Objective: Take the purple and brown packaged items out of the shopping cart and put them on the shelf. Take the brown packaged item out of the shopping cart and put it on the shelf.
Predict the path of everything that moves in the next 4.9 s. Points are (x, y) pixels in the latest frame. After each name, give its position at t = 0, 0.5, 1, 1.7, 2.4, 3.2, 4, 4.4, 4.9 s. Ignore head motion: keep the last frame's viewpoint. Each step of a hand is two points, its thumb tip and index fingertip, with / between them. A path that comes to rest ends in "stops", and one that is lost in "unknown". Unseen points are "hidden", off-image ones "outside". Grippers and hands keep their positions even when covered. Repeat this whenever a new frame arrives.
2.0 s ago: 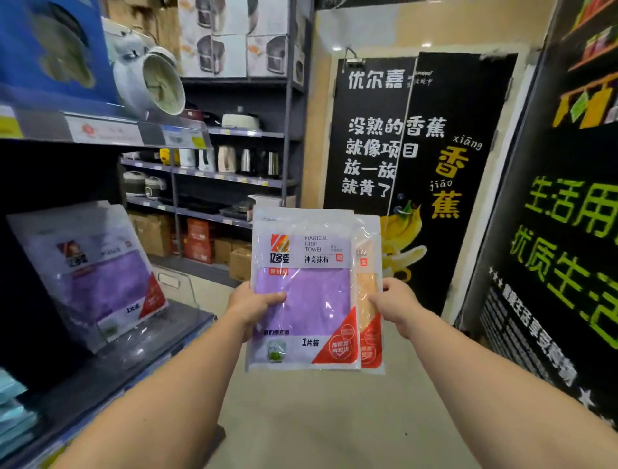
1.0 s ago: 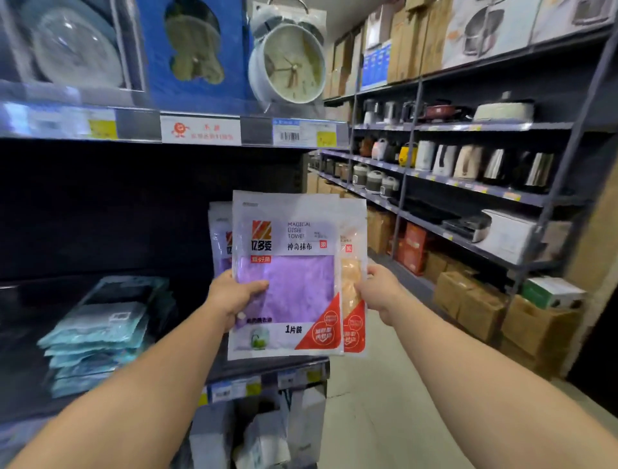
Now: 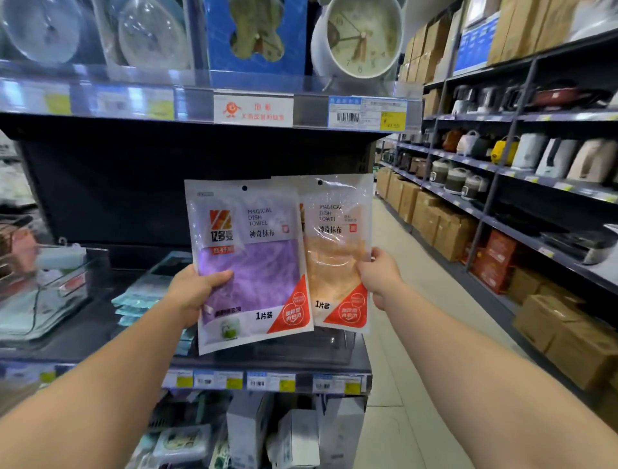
purple dish towel pack: (249, 264) (224, 269) (240, 276) (265, 261) (306, 260) (306, 263) (297, 262) (297, 262) hidden
orange-brown dish towel pack: (330, 254) (315, 247) (316, 252) (327, 256) hidden hidden hidden hidden hidden
left hand: (233, 277)/(223, 272) (207, 281)/(201, 276) (228, 287)/(222, 280) (260, 269)/(249, 264) (281, 268)/(273, 263) (277, 279)/(265, 258) (219, 301)/(187, 287) (71, 396)/(3, 419) unknown
right hand: (359, 266)/(355, 256) (336, 265)/(339, 260) (341, 264)/(339, 263) (339, 262)/(344, 260) (341, 266)/(344, 263) (340, 259)/(349, 259) (249, 285)/(248, 262) (128, 357)/(128, 317) outside

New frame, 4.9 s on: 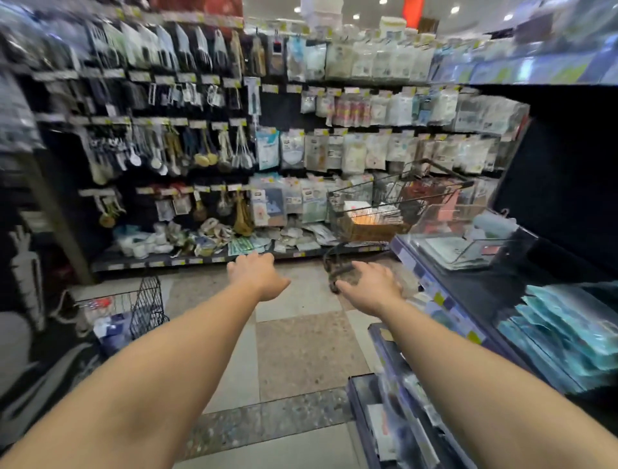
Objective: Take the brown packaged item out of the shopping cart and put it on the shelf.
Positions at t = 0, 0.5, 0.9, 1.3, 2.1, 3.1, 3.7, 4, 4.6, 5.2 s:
left hand: (293, 276)/(271, 260) (232, 252)/(214, 241) (233, 221)/(216, 214) (252, 195)/(238, 191) (295, 174)/(292, 170) (344, 183)/(338, 182) (352, 201)/(348, 204) (353, 207)/(349, 210) (353, 212)/(352, 212) (356, 209)/(354, 211)
right hand: (336, 279)/(352, 263) (271, 252)/(287, 239) (264, 219)/(275, 213) (277, 197)/(286, 193) (311, 179)/(323, 179) (360, 185)/(370, 187) (365, 203)/(373, 206) (363, 214)/(371, 218) (369, 219)/(378, 220) (367, 218)/(377, 221)

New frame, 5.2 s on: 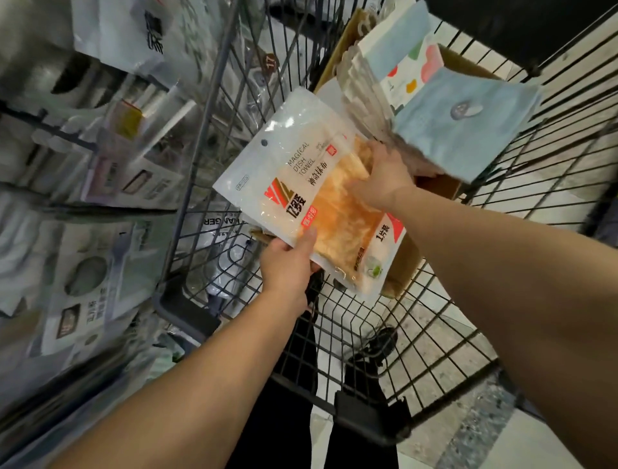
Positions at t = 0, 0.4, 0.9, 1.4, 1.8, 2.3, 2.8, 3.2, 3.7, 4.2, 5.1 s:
orange-brown dish towel pack: (314, 193) (312, 194) (345, 183) (508, 175) outside hidden hidden hidden hidden hidden hidden
orange-brown dish towel pack: hidden (360, 166) (424, 146) outside outside hidden hidden hidden hidden hidden hidden
left hand: (313, 226)/(310, 231) (311, 230)/(303, 227) (338, 222)/(323, 220) (464, 189)/(443, 158) outside unknown
right hand: (347, 181)/(369, 141) (348, 177)/(376, 155) (405, 182)/(417, 169) outside/(614, 205) outside unknown

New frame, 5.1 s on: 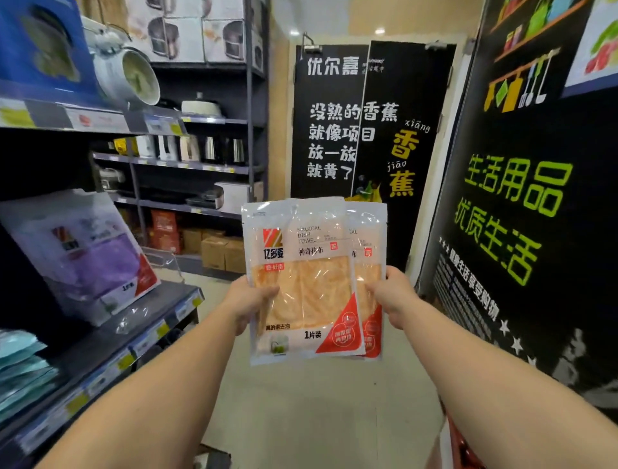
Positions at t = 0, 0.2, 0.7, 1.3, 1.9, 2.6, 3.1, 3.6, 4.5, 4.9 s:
orange-brown dish towel pack: (302, 281) (274, 270) (218, 255) (158, 273) (73, 278) (48, 294) (81, 275) (88, 254) (115, 245) (109, 253)
orange-brown dish towel pack: (367, 279) (331, 264) (264, 241) (210, 243) (157, 236) (115, 241) (118, 243) (124, 241) hidden hidden
left hand: (278, 289)/(276, 282) (252, 279)/(252, 273) (201, 266)/(199, 263) (148, 289)/(142, 287) (52, 285)/(43, 293) (33, 296)/(23, 309) (80, 268)/(54, 289) (82, 254)/(67, 261) (88, 266)/(82, 271) (83, 281)/(77, 284)
right hand: (366, 280)/(363, 273) (330, 266)/(327, 261) (266, 244)/(260, 240) (221, 247)/(213, 242) (178, 235)/(172, 229) (131, 238)/(129, 234) (134, 246)/(132, 238) (135, 242)/(133, 237) (146, 245)/(153, 243) (142, 249)/(147, 247)

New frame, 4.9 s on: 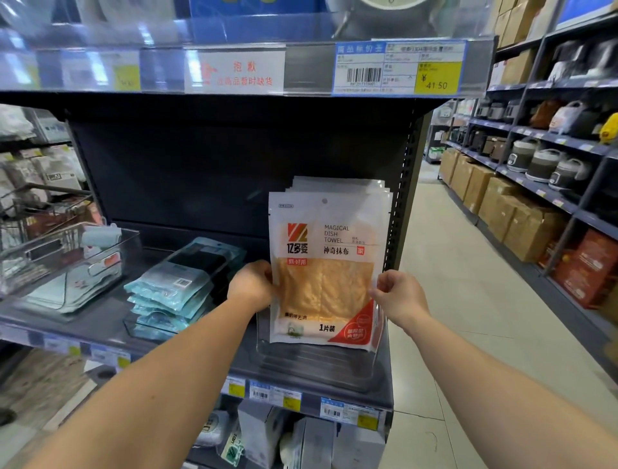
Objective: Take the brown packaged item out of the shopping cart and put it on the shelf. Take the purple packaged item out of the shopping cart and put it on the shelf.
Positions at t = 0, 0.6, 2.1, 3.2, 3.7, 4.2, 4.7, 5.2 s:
left hand: (280, 282)/(274, 282) (286, 281)/(273, 272) outside outside outside outside outside outside
right hand: (371, 288)/(375, 291) (370, 290)/(381, 285) outside outside outside outside outside outside

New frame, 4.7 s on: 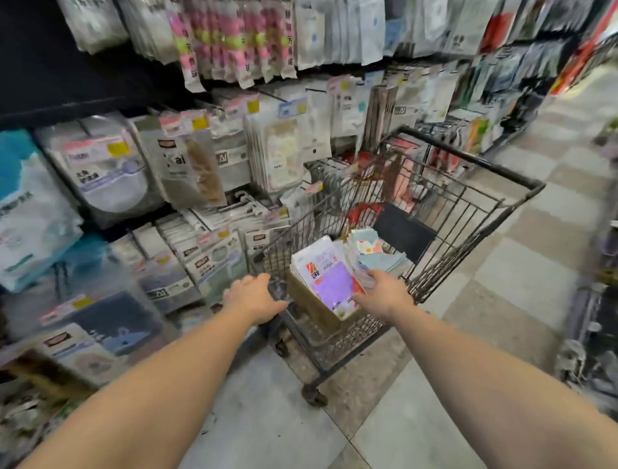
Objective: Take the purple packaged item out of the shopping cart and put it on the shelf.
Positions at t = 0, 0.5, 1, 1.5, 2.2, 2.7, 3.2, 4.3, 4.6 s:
purple dish towel pack: (326, 278) (326, 278) (326, 278) (323, 269) (322, 262) (317, 252) (297, 260) (316, 248) (348, 218)
purple dish towel pack: hidden hidden hidden hidden hidden (344, 285) (334, 272) (357, 245) (387, 223)
left hand: (289, 300)/(265, 276) (302, 265)/(287, 255) (307, 278)/(297, 278) (311, 283)/(299, 284) (314, 277)/(303, 275) (314, 270)/(309, 270) (293, 273)/(292, 269) (305, 265)/(304, 260) (332, 220)/(332, 220)
right hand: (351, 294)/(369, 272) (347, 257)/(364, 248) (336, 274)/(350, 268) (337, 280)/(348, 274) (342, 264)/(349, 269) (336, 253)/(340, 253) (336, 270)/(343, 264) (355, 249)/(356, 251) (387, 230)/(386, 228)

